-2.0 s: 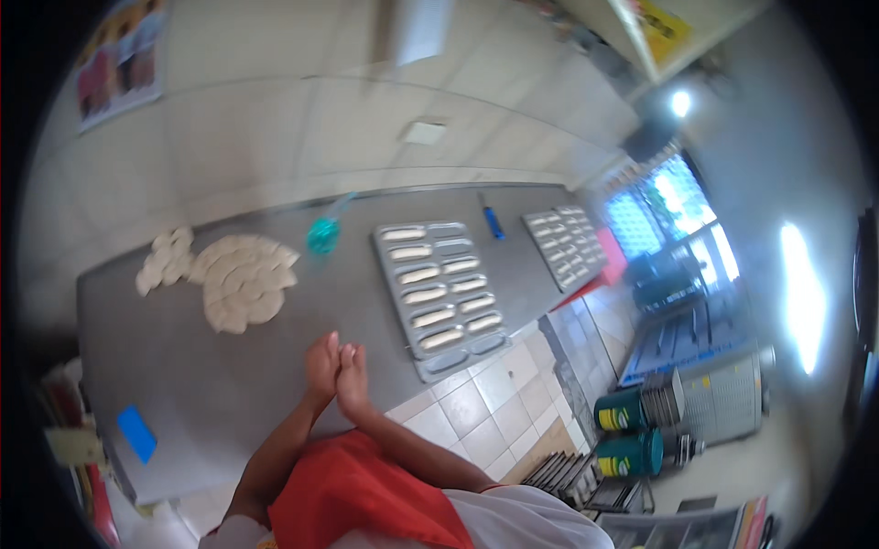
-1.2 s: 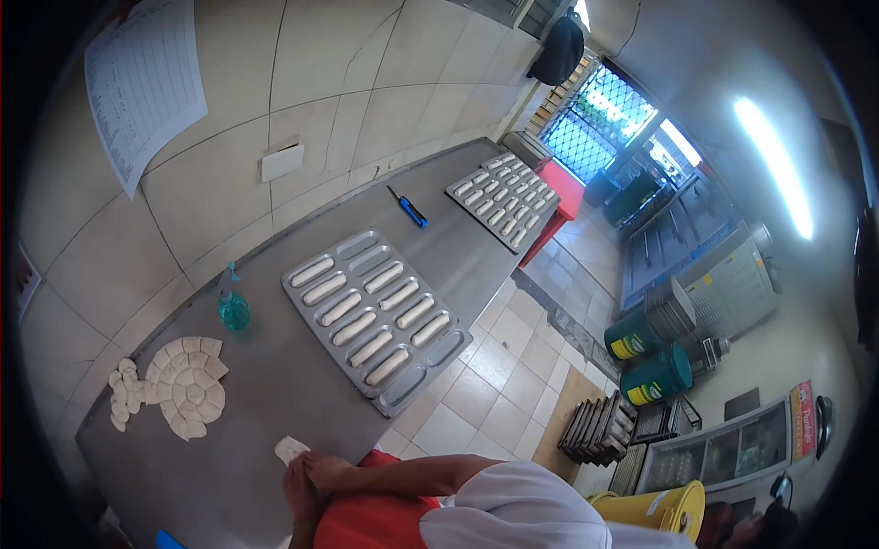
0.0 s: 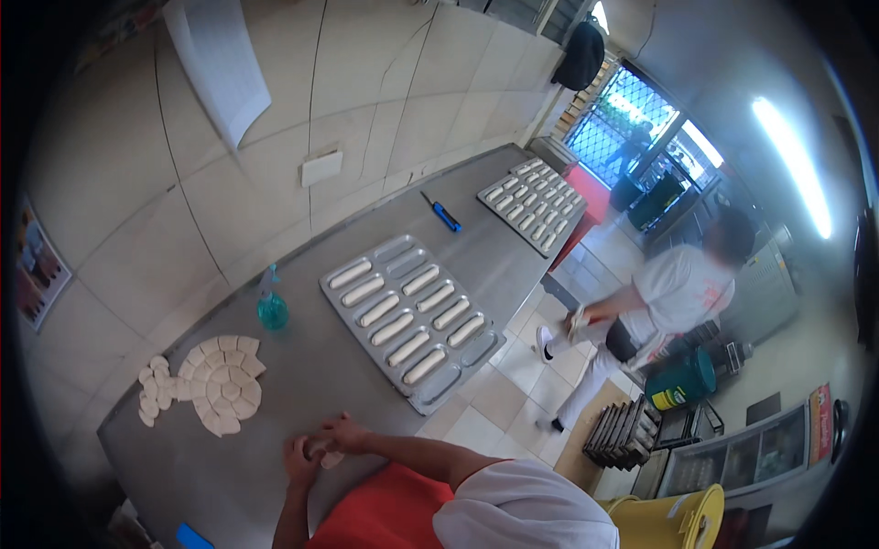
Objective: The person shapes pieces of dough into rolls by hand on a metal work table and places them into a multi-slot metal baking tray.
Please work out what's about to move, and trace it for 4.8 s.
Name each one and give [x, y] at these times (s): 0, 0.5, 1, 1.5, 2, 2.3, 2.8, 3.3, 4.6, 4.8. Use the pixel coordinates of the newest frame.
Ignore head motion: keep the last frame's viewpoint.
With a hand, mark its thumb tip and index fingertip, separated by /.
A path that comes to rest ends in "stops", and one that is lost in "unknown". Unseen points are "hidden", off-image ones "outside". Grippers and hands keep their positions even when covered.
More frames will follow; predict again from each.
dough piece: [324, 454] [328, 459] [338, 462] [345, 457] [352, 465] [352, 467] [339, 427] [333, 436] [346, 444] [341, 445]
left hand: [325, 455]/[315, 450] [334, 462]/[322, 458] [340, 465]/[328, 457] [350, 463]/[337, 458] [356, 470]/[337, 455] [337, 490]/[322, 484] [360, 464]/[324, 446] [344, 425]/[324, 409] [337, 459]/[310, 449] [336, 460]/[306, 447]
right hand: [334, 454]/[321, 443] [338, 461]/[327, 447] [348, 462]/[338, 450] [351, 462]/[338, 453] [362, 465]/[346, 448] [351, 473]/[344, 455] [316, 420]/[311, 398] [324, 423]/[311, 404] [341, 457]/[328, 444] [345, 448]/[332, 434]

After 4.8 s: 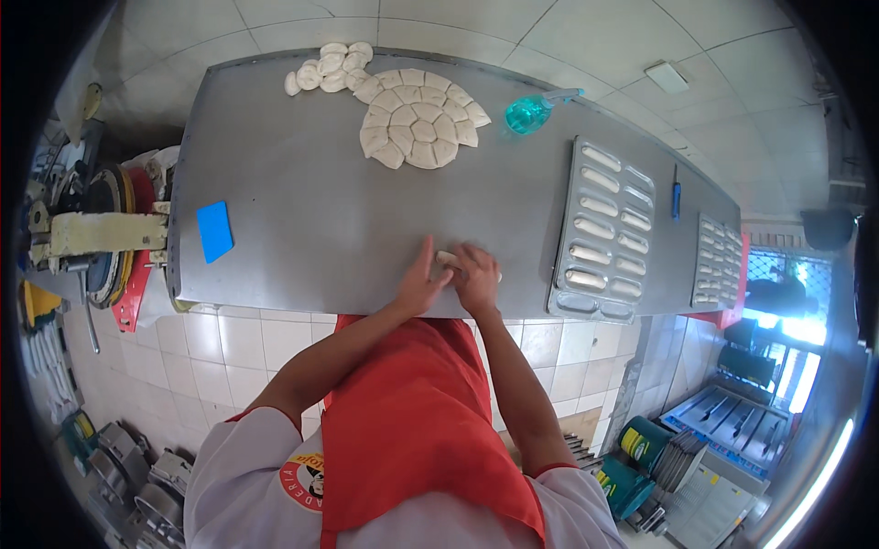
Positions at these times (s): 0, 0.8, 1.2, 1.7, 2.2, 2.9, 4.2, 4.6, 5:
dough piece: [464, 265] [542, 237] [644, 202] stops
dough piece: hidden hidden hidden hidden hidden hidden [401, 153] [468, 224] [511, 222]
dough piece: hidden hidden hidden hidden hidden hidden hidden [452, 233] [358, 193]
left hand: [449, 272]/[433, 237] [510, 233]/[510, 224] [615, 200]/[618, 193] [609, 204]/[610, 190] [610, 198]/[610, 195] [509, 185]/[507, 179] [401, 157]/[394, 160] [450, 219]/[437, 215] [374, 181]/[358, 184]
right hand: [460, 269]/[464, 248] [554, 252]/[553, 240] [646, 216]/[649, 206] [630, 213]/[632, 204] [641, 210]/[642, 204] [633, 229]/[648, 216] [446, 265]/[454, 236] [475, 238]/[474, 216] [518, 233]/[515, 210]

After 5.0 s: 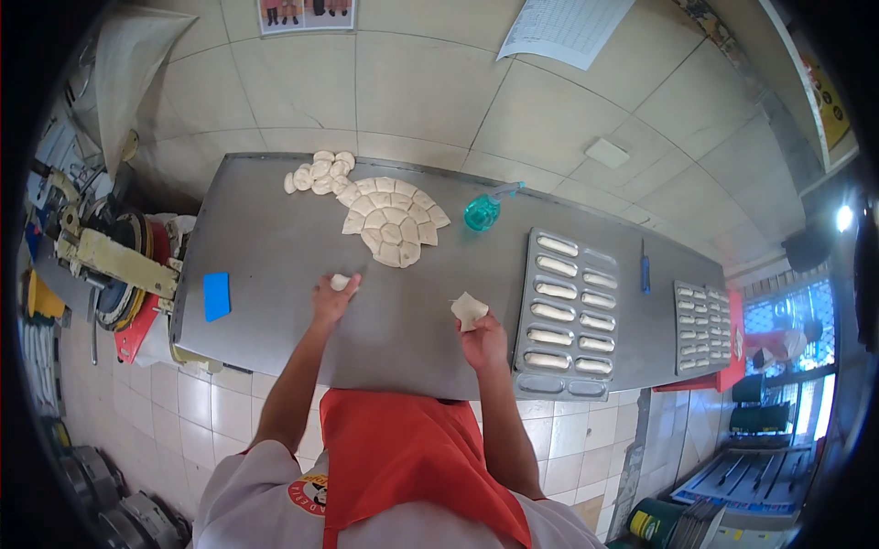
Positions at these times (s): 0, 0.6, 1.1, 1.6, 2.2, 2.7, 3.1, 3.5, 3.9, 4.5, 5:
dough piece: [468, 310] [479, 345] [434, 338] [435, 341] [435, 346] [433, 347] [438, 351] [440, 348] [436, 352] [425, 352] [431, 369]
left hand: [353, 273]/[341, 275] [482, 320]/[478, 335] [420, 364]/[427, 346] [425, 364]/[425, 352] [434, 337]/[436, 328] [431, 345]/[431, 332] [432, 350]/[429, 337] [432, 354]/[429, 341] [431, 357]/[429, 339] [427, 358]/[420, 344] [383, 351]/[378, 337]
right hand: [474, 320]/[472, 300] [480, 331]/[482, 329] [431, 368]/[430, 348] [440, 373]/[435, 353] [441, 338]/[442, 329] [440, 347]/[442, 332] [438, 354]/[445, 338] [439, 356]/[445, 338] [437, 362]/[446, 345] [428, 362]/[436, 349] [407, 376]/[414, 357]

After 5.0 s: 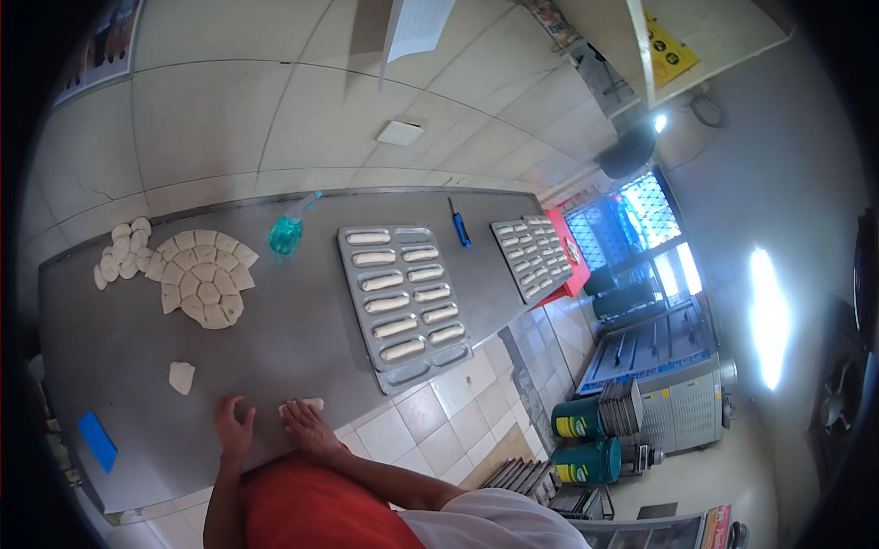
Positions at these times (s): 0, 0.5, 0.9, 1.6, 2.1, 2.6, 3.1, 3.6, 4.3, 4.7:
dough piece: [302, 406] [295, 371] [288, 395] [295, 389] [299, 383] [319, 358] [405, 239] [395, 241] [398, 233] [398, 233]
multi-slot metal baking tray: [404, 292] [404, 292] [404, 292] [404, 292] [404, 292] [404, 292] [404, 292] [404, 292] [404, 292] [428, 302]
left hand: [253, 413]/[241, 402] [293, 430]/[275, 408] [317, 407]/[302, 383] [310, 394]/[290, 368] [280, 397]/[276, 377] [299, 363]/[294, 351] [390, 244]/[387, 238] [379, 252]/[376, 239] [341, 331]/[329, 337] [387, 331]/[381, 339]
right hand: [286, 424]/[281, 403] [270, 359]/[279, 334] [279, 401]/[276, 373] [282, 402]/[280, 374] [322, 389]/[319, 372] [348, 355]/[344, 348] [425, 240]/[421, 234] [415, 240]/[414, 233] [437, 305]/[437, 304] [466, 305]/[460, 316]

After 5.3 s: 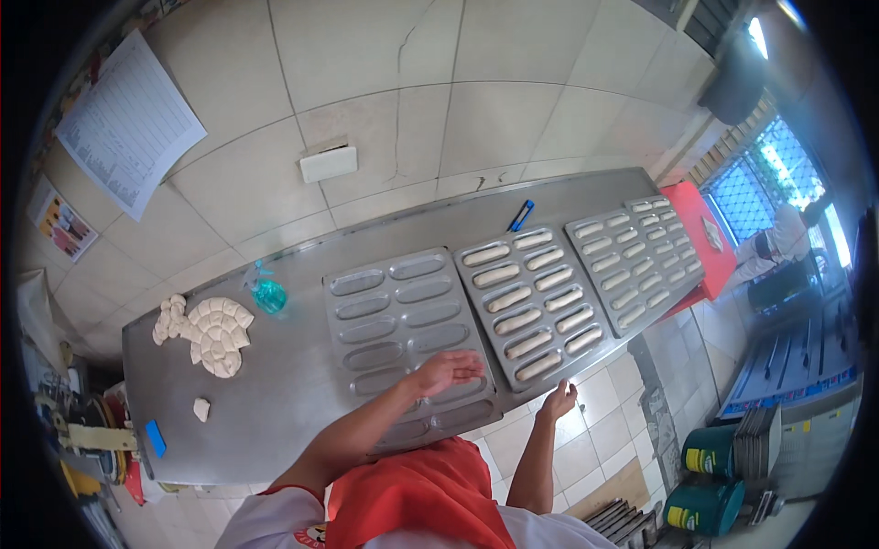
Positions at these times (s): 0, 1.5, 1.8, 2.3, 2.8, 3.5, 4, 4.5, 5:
dough piece: [202, 409] [221, 414] [200, 421] [251, 414] [258, 418] [258, 419] [258, 422] [257, 430] [246, 400]
left hand: [466, 358]/[477, 357] [219, 396]/[229, 406] [204, 404]/[214, 407] [268, 439]/[261, 421] [258, 404]/[256, 395] [264, 423]/[260, 410] [268, 427]/[262, 414] [270, 437]/[262, 418] [248, 447]/[231, 421]
right hand: [565, 378]/[571, 381] [235, 406]/[232, 401] [202, 405]/[214, 410] [278, 440]/[270, 418] [266, 399]/[260, 383] [276, 415]/[274, 403] [281, 427]/[274, 410] [284, 430]/[273, 413] [256, 393]/[256, 373]

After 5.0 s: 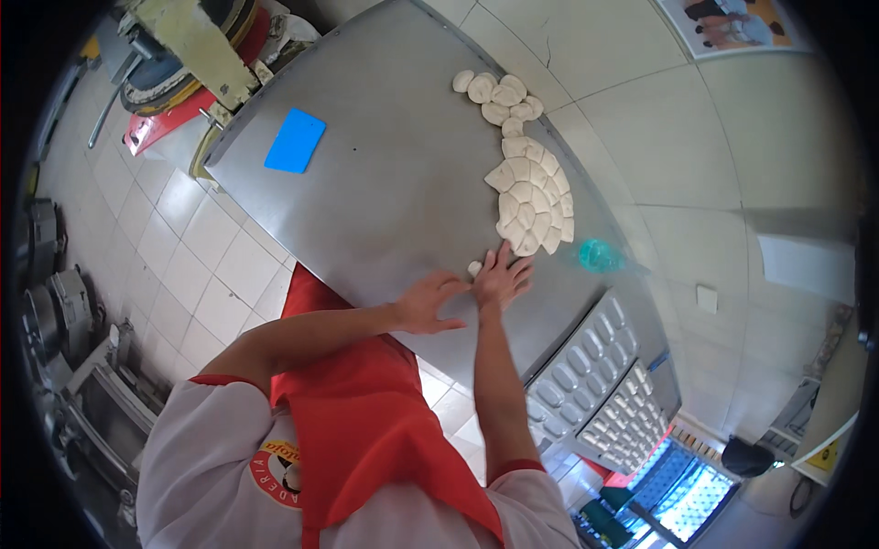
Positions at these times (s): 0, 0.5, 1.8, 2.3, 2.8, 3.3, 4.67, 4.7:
dough piece: [490, 276] [470, 293] [554, 393] stops
dough piece: [526, 244] [526, 244] [526, 244] [526, 244] [538, 335] [541, 327] [466, 312] [470, 308]
left hand: [462, 327]/[470, 285] [493, 316]/[504, 280] [531, 380]/[534, 372] [518, 286]/[525, 270] [537, 328]/[549, 312] [542, 317]/[537, 298] [469, 301]/[474, 288] [469, 303]/[474, 289]
right hand: [482, 264]/[501, 251] [462, 287]/[486, 272] [548, 391]/[554, 386] [540, 403]/[553, 400] [532, 335]/[550, 325] [533, 334]/[543, 323] [473, 307]/[483, 293] [473, 307]/[484, 294]

